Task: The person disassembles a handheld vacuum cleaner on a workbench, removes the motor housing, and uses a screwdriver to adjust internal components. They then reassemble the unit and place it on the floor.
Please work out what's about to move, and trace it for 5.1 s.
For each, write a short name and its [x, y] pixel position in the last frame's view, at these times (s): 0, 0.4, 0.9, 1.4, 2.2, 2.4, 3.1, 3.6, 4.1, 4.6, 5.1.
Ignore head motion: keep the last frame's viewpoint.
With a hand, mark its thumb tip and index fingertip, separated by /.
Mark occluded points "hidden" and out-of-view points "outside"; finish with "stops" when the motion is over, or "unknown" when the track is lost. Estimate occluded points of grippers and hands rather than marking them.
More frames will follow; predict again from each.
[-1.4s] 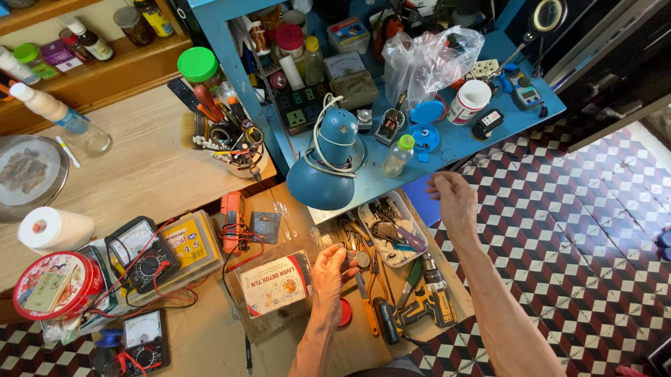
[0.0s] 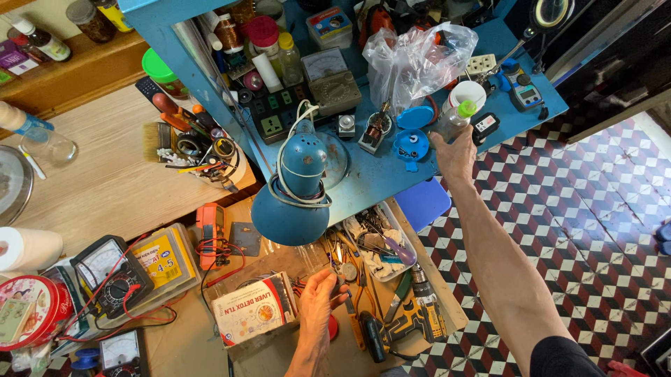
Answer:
clear bottle with green cap: [453, 121] [453, 113] [450, 113] [451, 106] [451, 106] [451, 106] [451, 106] [451, 106] [451, 106] hidden hidden
small blue flip-lid container: [412, 141] [412, 141] [412, 141] [408, 137] [410, 143] [401, 133] stops
small electric motor with copper windings: [376, 129] [376, 129] [376, 129] [376, 129] [376, 129] [376, 129] [375, 126] [374, 126] [367, 128] [311, 263] [232, 283]
small gray sandpaper piece: [338, 281] [333, 282] [339, 283] [336, 290] [331, 291] [333, 291] [330, 297] [325, 307] [302, 324] [278, 342] [263, 348]
left hand: [330, 275]/[333, 271] [326, 277]/[328, 272] [333, 277]/[334, 272] [332, 279]/[334, 275] [325, 283]/[326, 277] [327, 283]/[329, 278] [323, 288]/[326, 283] [318, 294]/[321, 291] [322, 299]/[326, 294] [270, 340]/[278, 330] [252, 345]/[262, 333]
right hand: [431, 133]/[457, 123] [429, 127]/[456, 110] [431, 137]/[452, 125] [404, 143]/[416, 121] [403, 171]/[411, 148] [400, 172]/[411, 147] [365, 144]/[390, 125] [364, 138]/[381, 120] [372, 135]/[377, 125] [322, 257]/[330, 247] [255, 277]/[260, 256]

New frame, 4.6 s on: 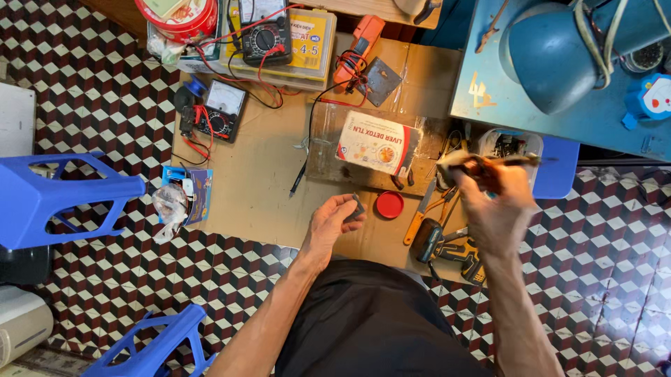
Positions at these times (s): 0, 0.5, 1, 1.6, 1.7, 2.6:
small electric motor with copper windings: [482, 170] [392, 130] [386, 136] [386, 136] [386, 136] [403, 122]
small gray sandpaper piece: [354, 208] [342, 204] [366, 181] [396, 183] [410, 178] [461, 181]
left hand: [352, 202]/[358, 199] [338, 195]/[346, 191] [359, 179]/[364, 174] [388, 187]/[389, 180] [389, 178]/[380, 162] [433, 131]/[406, 104]
right hand: [465, 171]/[478, 166] [384, 140]/[404, 124] [407, 194]/[404, 189] [403, 198]/[404, 196] [418, 194]/[419, 192] [466, 195]/[467, 191]

